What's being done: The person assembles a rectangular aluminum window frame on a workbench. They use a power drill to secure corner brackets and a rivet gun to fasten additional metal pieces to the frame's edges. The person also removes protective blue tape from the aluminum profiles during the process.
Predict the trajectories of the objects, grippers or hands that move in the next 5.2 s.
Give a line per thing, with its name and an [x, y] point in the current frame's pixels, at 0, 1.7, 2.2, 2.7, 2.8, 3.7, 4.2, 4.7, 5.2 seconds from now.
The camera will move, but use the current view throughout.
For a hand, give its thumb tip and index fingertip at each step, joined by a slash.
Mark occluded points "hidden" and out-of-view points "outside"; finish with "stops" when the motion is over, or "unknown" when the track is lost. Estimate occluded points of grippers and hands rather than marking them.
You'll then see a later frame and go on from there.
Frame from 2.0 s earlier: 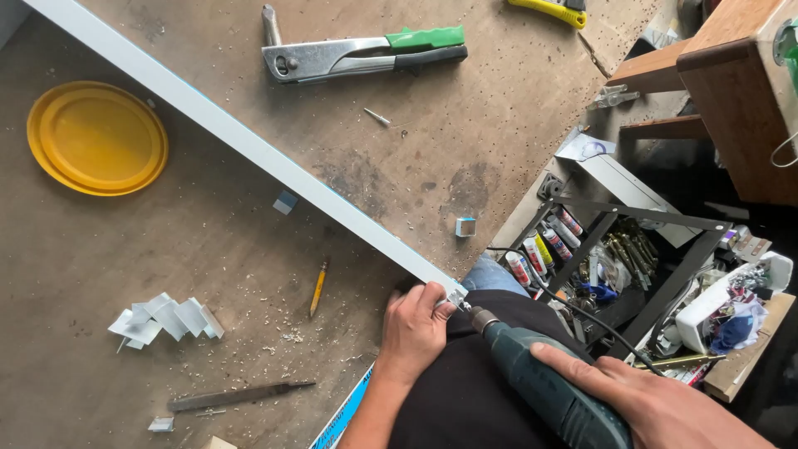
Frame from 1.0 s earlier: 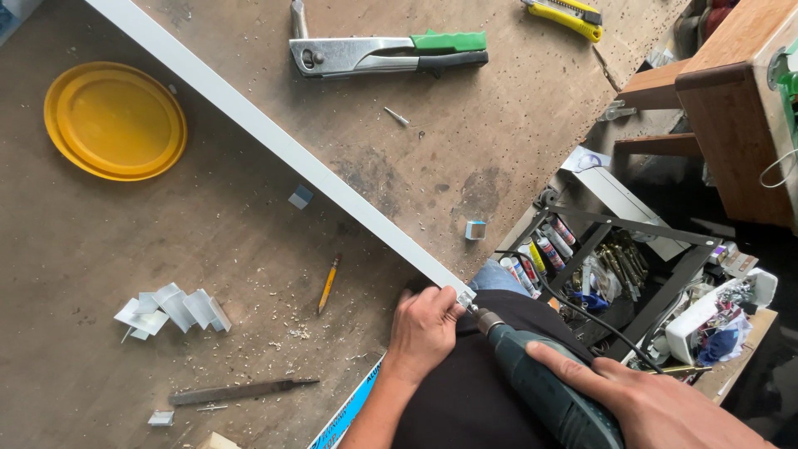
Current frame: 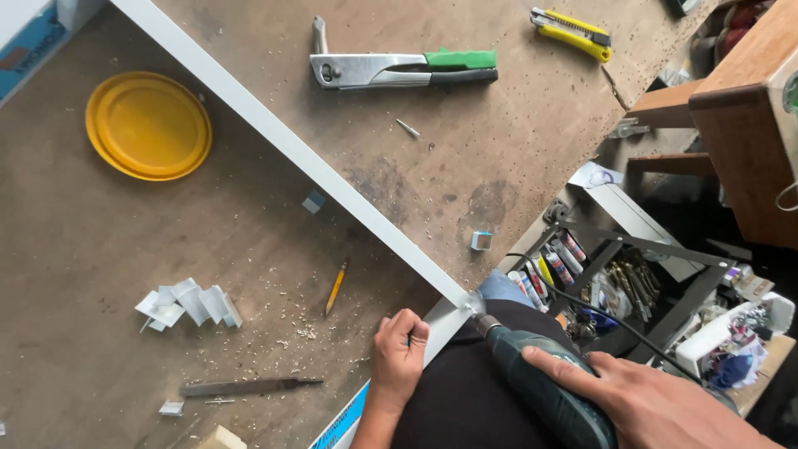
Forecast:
dark teal power drill: [544, 378] hidden hidden [562, 417] outside [626, 191] [551, 87] [544, 104] [544, 104]
small aluminum angle bracket: [469, 306] [561, 393] outside outside outside [372, 415] [444, 348] [483, 356] [482, 331]
left hand: [422, 321]/[416, 340] [461, 393]/[507, 371] outside outside outside [302, 421]/[326, 400] [387, 331]/[408, 321] [431, 352]/[453, 341] [452, 342]/[468, 335]

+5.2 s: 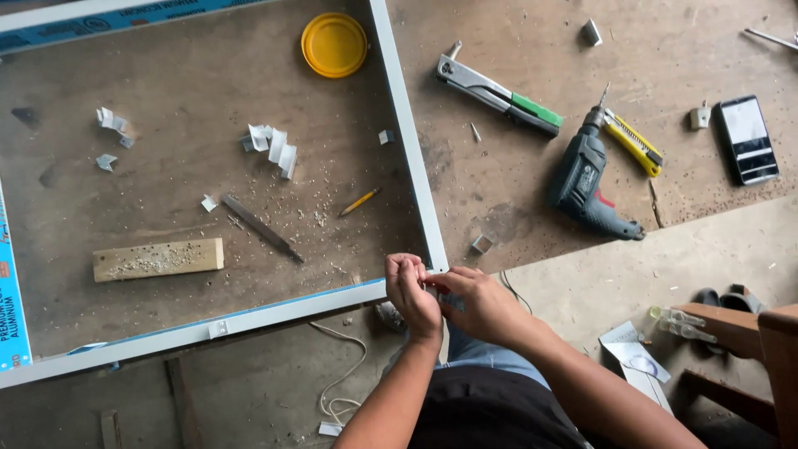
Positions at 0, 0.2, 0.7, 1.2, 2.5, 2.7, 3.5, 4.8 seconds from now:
small aluminum angle bracket: [432, 277] [436, 275] [446, 269] [440, 271] [439, 276] [443, 276] [439, 280] [443, 272]
left hand: [406, 262]/[420, 265] [416, 264]/[430, 267] [356, 261]/[364, 255] [367, 269]/[376, 267] [422, 291]/[431, 265] [420, 291]/[429, 262] [407, 280]/[407, 252] [438, 282]/[444, 278]
right hand: [441, 309]/[430, 286] [446, 308]/[435, 293] [450, 273]/[444, 263] [447, 279]/[438, 266] [446, 278]/[454, 283] [468, 270]/[477, 263] [446, 290]/[429, 258] [448, 285]/[448, 268]

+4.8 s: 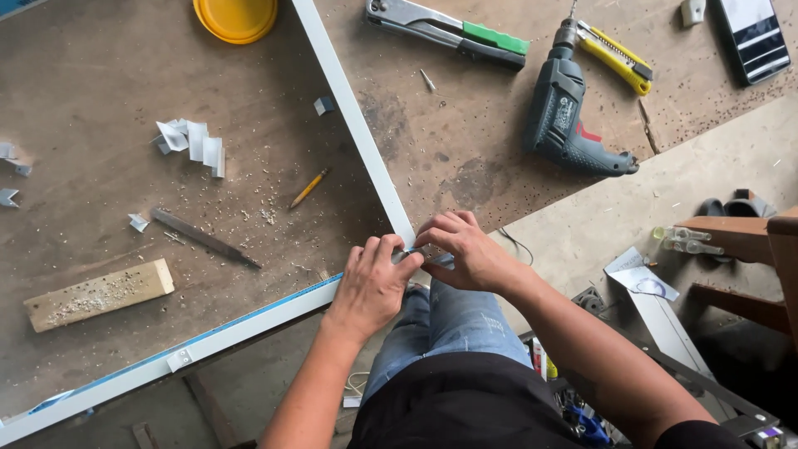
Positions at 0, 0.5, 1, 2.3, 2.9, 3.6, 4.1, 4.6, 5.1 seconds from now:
left hand: [408, 269]/[415, 263] [409, 265]/[407, 267] [396, 271]/[415, 261] [422, 266]/[420, 266] [422, 266]/[420, 266] [423, 266]/[420, 267] [430, 264]/[424, 262] [425, 273]/[421, 264] [421, 275]/[414, 266]
right hand: [421, 270]/[417, 251] [423, 266]/[417, 249] [431, 258]/[426, 245] [437, 259]/[429, 238] [440, 258]/[436, 243] [440, 255]/[437, 243] [437, 258]/[432, 242] [433, 254]/[427, 243] [424, 257]/[420, 243]

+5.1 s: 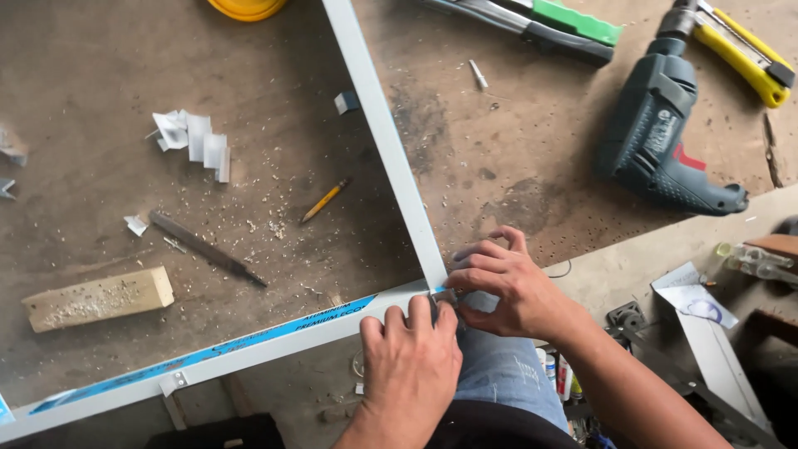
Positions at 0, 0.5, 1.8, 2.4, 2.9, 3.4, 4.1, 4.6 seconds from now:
left hand: [447, 327]/[439, 316] [437, 332]/[432, 303] [437, 326]/[433, 308] [440, 336]/[434, 306] [431, 335]/[432, 299] stops
right hand: [452, 304]/[449, 288] [443, 303]/[442, 288] [449, 300]/[446, 284] [464, 294]/[458, 284] [468, 304]/[462, 288] [470, 304]/[466, 287] [543, 314]/[539, 279] [567, 337]/[553, 303]

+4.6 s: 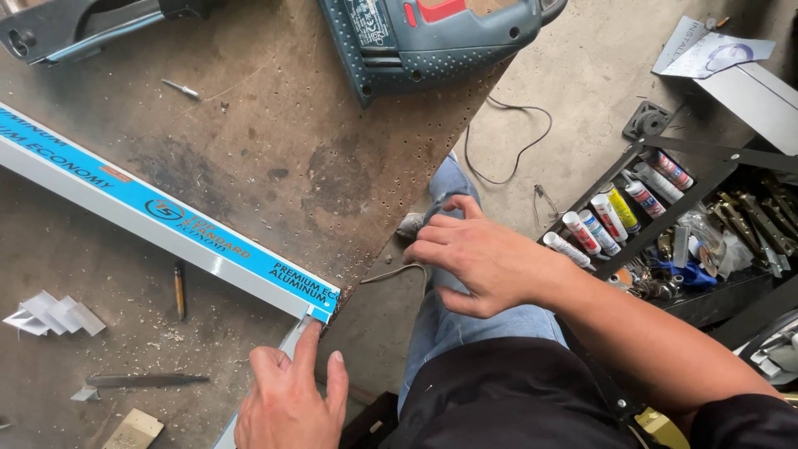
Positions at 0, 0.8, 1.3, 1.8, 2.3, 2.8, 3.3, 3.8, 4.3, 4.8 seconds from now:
small aluminum angle bracket: [309, 317] [311, 315] [309, 318] [307, 321] [308, 320] [308, 319] [307, 320] [305, 323] [307, 322] [298, 330]
left hand: [334, 361]/[314, 325] [334, 359]/[314, 324] [335, 359]/[313, 324] [334, 359]/[313, 324] [334, 358]/[312, 325] [335, 356]/[312, 325] [335, 354]/[312, 327] [336, 358]/[313, 329] [342, 347]/[316, 337] [318, 352]/[305, 333]
right hand: [443, 292]/[412, 266] [323, 316]/[337, 306] [328, 326]/[304, 304] [322, 321]/[308, 312] [325, 317]/[306, 313] [324, 316]/[306, 313] [322, 319]/[305, 313] [319, 324]/[303, 317] [317, 327]/[298, 320] [308, 328]/[286, 323]

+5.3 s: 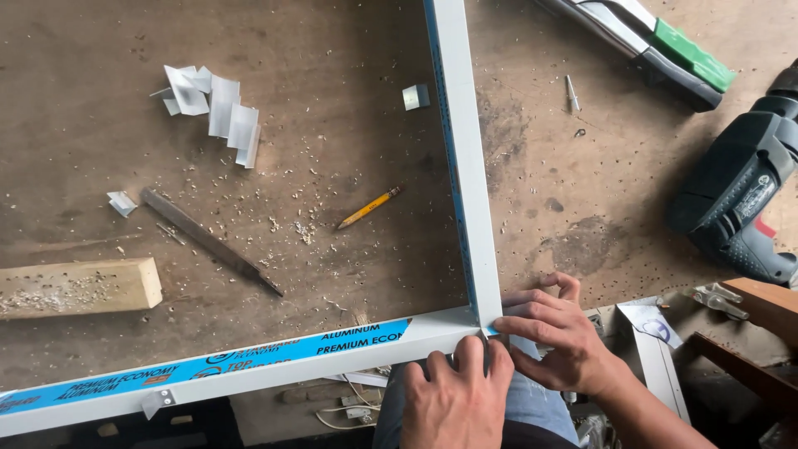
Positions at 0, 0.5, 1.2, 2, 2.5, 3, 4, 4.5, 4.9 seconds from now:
small aluminum angle bracket: [490, 337] [487, 335] [486, 335] [477, 332] [485, 326] [489, 328] [497, 333] [497, 333] [468, 330]
left hand: [481, 358]/[484, 341] [482, 364]/[486, 341] [480, 366]/[487, 342] [486, 376]/[486, 341] [484, 382]/[496, 347] [486, 388]/[493, 347] [469, 442]/[479, 384] [527, 357]/[478, 343] [466, 338]/[459, 347]
right hand: [498, 341]/[496, 326] [500, 340]/[497, 326] [507, 351]/[503, 318] [541, 364]/[543, 315] [567, 370]/[579, 322] [576, 404]/[595, 359] [582, 297]/[601, 269] [666, 243]/[777, 161] [669, 275]/[692, 200]

